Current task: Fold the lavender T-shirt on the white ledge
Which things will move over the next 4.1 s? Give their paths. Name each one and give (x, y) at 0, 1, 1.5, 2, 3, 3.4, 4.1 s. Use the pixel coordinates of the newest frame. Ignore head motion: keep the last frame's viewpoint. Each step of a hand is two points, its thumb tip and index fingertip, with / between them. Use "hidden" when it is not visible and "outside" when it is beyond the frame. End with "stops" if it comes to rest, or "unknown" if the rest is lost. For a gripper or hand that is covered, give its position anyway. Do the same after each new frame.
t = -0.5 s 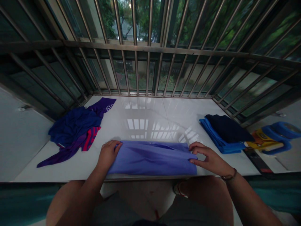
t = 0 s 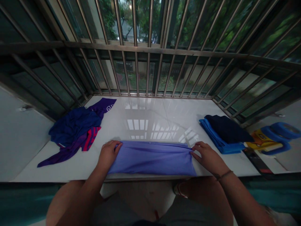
lavender T-shirt: (153, 158) (151, 152) (157, 145) (159, 148) (152, 144) (148, 148) (175, 130)
left hand: (121, 144)/(120, 145) (128, 140)/(124, 140) (125, 155)/(126, 156) (127, 150)/(124, 148) (128, 152)/(129, 151) (130, 154)/(131, 154) (129, 154)/(129, 156)
right hand: (191, 151)/(191, 150) (178, 143)/(180, 144) (195, 152)/(187, 148) (186, 147)/(192, 150) (150, 145)/(146, 140) (147, 150)/(149, 147) (191, 118)/(185, 118)

